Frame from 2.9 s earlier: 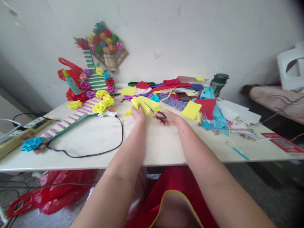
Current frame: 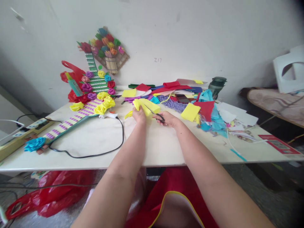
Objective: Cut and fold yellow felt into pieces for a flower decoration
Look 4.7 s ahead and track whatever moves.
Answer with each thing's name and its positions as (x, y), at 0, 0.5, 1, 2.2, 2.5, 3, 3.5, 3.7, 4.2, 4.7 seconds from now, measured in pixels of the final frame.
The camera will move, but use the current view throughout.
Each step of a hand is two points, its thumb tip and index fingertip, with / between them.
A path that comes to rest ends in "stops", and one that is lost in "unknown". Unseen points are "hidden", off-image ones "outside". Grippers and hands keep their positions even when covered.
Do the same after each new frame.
right hand: (153, 117)/(156, 120) (153, 115)/(154, 119) (152, 115)/(153, 119) (152, 114)/(153, 118) (152, 112)/(153, 118) (152, 113)/(154, 118) (151, 115)/(156, 118) (150, 115)/(155, 118) (150, 115)/(156, 111) (151, 115)/(152, 114)

